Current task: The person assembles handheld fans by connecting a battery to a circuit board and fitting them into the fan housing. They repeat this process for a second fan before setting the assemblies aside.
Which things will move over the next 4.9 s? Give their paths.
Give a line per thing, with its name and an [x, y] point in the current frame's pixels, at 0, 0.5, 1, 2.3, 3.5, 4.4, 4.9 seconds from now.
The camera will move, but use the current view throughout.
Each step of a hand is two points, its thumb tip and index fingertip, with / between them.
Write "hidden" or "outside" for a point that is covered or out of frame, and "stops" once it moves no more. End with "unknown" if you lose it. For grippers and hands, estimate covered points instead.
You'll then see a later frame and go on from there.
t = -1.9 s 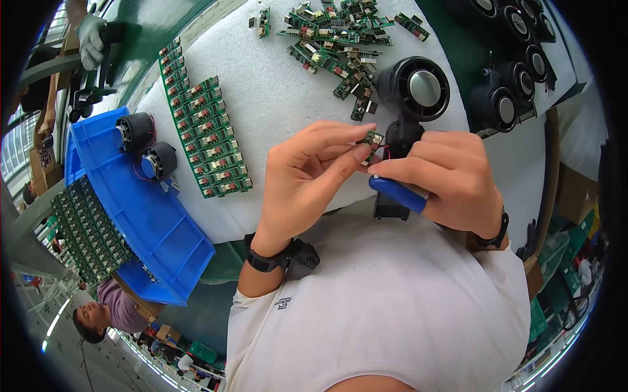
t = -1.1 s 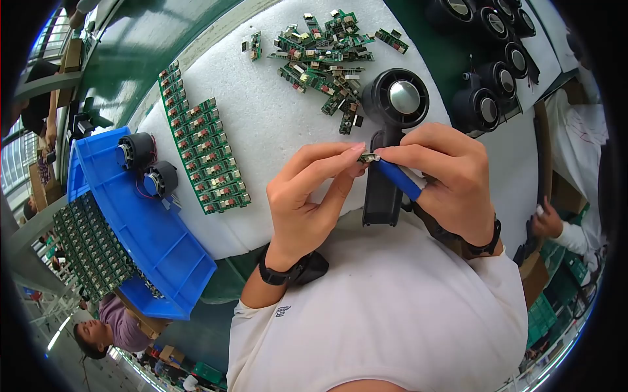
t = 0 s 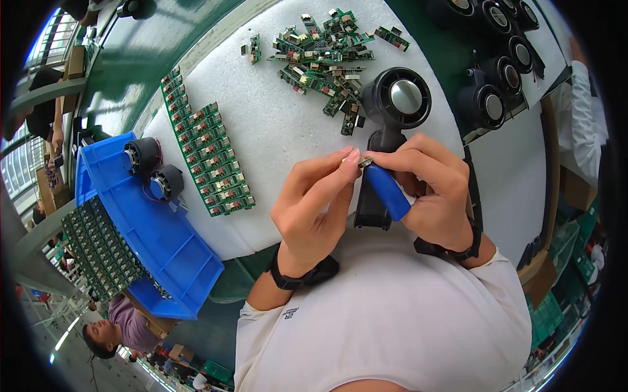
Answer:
black handheld fan housing: [389, 132] [382, 132] [403, 128] hidden hidden hidden hidden
small green circuit board: [364, 163] [366, 160] [379, 170] hidden hidden hidden hidden
black handheld fan housing: hidden hidden hidden [111, 33] [290, 185] [308, 173] [298, 173]
small green circuit board: hidden hidden hidden hidden [361, 232] [353, 241] [314, 229]
left hand: [346, 173]/[359, 154] [339, 175]/[356, 155] [371, 168]/[375, 142] [353, 174]/[347, 154] [353, 245]/[362, 239] [343, 251]/[351, 245] [327, 248]/[328, 249]
right hand: [381, 176]/[373, 158] [373, 183]/[367, 162] [418, 120]/[399, 49] [123, 28]/[108, 23] [295, 144]/[282, 106] [335, 208]/[289, 206] [303, 204]/[277, 197]

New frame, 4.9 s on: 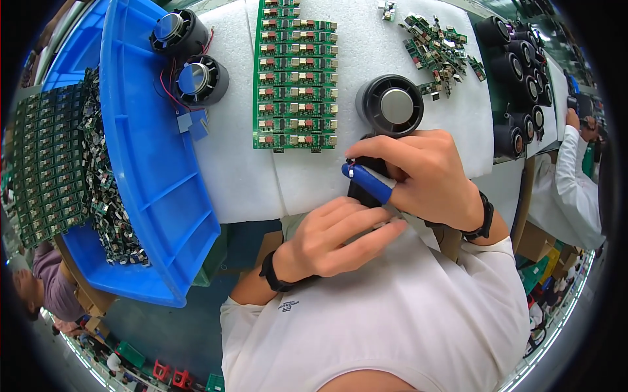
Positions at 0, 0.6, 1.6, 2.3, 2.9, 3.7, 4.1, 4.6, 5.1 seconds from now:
black handheld fan housing: [379, 137] [381, 140] [388, 151] [381, 144] [381, 145] [379, 146] [380, 146] [380, 146] [385, 142]
small green circuit board: [380, 200] [339, 165] [371, 184] [359, 162] [360, 165] [364, 169] [365, 175] [366, 177] [370, 177]
left hand: [371, 228]/[394, 223] [335, 180]/[330, 151] [347, 195]/[366, 179] [347, 180]/[352, 154] [350, 180]/[355, 155] [349, 179]/[357, 157] [348, 186]/[362, 166] [342, 186]/[358, 169] [350, 186]/[365, 172]
right hand: [371, 171]/[355, 153] [374, 172]/[358, 156] [378, 196]/[382, 180] [376, 198]/[367, 182] [385, 194]/[373, 180] [390, 177]/[382, 163] [389, 180]/[382, 166] [379, 186]/[372, 170] [376, 187]/[372, 171]

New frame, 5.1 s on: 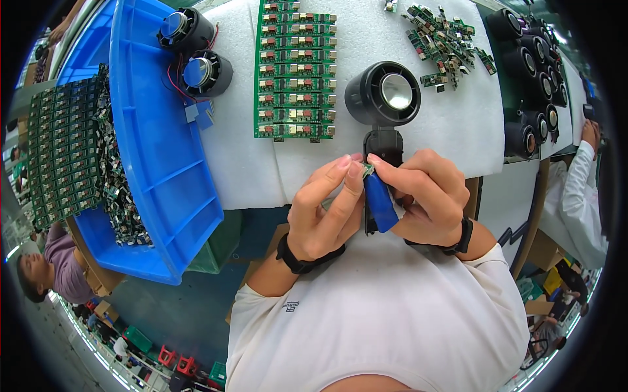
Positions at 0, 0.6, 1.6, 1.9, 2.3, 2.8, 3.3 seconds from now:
black handheld fan housing: [384, 134] [373, 131] [374, 139] [375, 133] [383, 145] [377, 139] outside
small green circuit board: [368, 170] [350, 168] [348, 172] [354, 165] [372, 166] [371, 160] outside
left hand: [350, 178]/[360, 163] [340, 178]/[343, 162] [332, 177]/[342, 163] [334, 173]/[345, 158] [354, 174]/[361, 161] [359, 176]/[363, 154] [421, 137]/[426, 89]
right hand: [375, 180]/[367, 162] [363, 174]/[361, 137] [361, 183]/[374, 157] [369, 176]/[378, 153] [450, 148]/[436, 120] [382, 121]/[358, 64] outside

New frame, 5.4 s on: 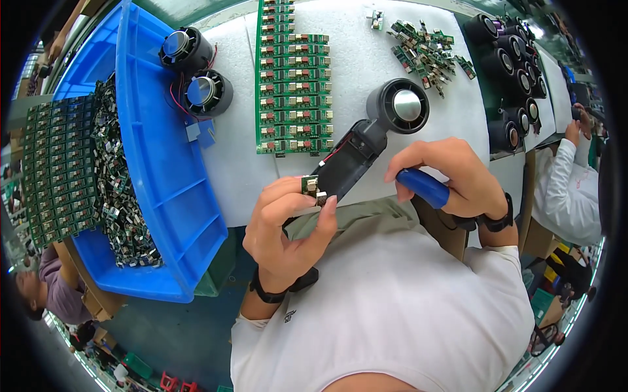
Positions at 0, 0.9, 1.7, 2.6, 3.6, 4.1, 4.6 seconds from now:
small green circuit board: [313, 188] [316, 192] [344, 223] hidden hidden hidden [378, 210]
left hand: [331, 201]/[307, 198] [333, 198]/[323, 166] [377, 230]/[371, 207] [382, 234]/[389, 205] [392, 183]/[391, 172] [385, 181]/[391, 179] [422, 198]/[418, 173]
right hand: [409, 181]/[390, 174] [379, 172]/[374, 149] [395, 188]/[375, 165] [399, 211]/[371, 174] [400, 141]/[423, 104] [380, 137]/[401, 89] [378, 172]/[412, 89]

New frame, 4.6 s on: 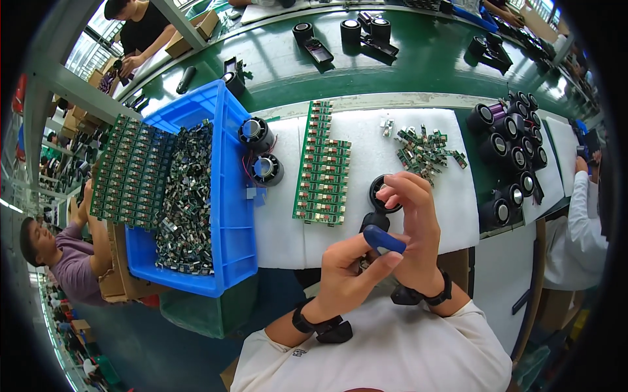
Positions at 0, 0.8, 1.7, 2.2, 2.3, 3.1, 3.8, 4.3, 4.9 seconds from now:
black handheld fan housing: [379, 214] [379, 214] [380, 218] [388, 220] [388, 219] [374, 216] [371, 187] stops
small green circuit board: [365, 262] hidden hidden hidden hidden [345, 265] hidden hidden [350, 289]
black handheld fan housing: [310, 42] [310, 42] [310, 42] [264, 55] [261, 54] [448, 234] [403, 233] [400, 243] [399, 247]
left hand: [398, 256]/[397, 239] [391, 243]/[398, 244] [385, 239]/[368, 224] [389, 234]/[374, 224] [389, 235]/[374, 224] [364, 241]/[358, 238] [404, 261]/[381, 272] [380, 269]/[370, 275] [377, 272]/[361, 278]
right hand: [366, 234]/[388, 181] [349, 243]/[375, 183] [348, 51]/[324, 51] [298, 62]/[298, 69] [297, 60]/[296, 68] [460, 276]/[455, 279] [412, 282]/[417, 283] [408, 264]/[396, 251] [398, 271]/[393, 261]

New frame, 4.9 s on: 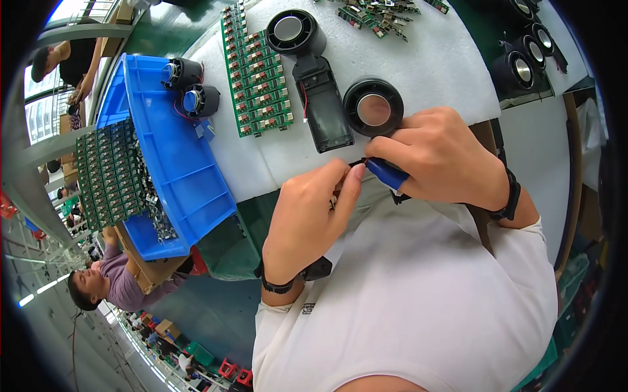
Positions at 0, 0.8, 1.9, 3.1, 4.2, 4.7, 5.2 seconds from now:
small green circuit board: [333, 204] [323, 199] [370, 159] [374, 174] [358, 164] stops
left hand: [362, 175]/[345, 186] [353, 186]/[345, 184] [352, 170]/[359, 142] [354, 185]/[368, 155] [348, 180]/[350, 150] [344, 174]/[345, 150] [345, 178]/[350, 157]
right hand: [396, 167]/[382, 155] [394, 171]/[377, 155] [408, 168]/[386, 149] [409, 183]/[389, 164] [385, 168]/[364, 152] [390, 165]/[378, 148] [389, 168]/[373, 151]

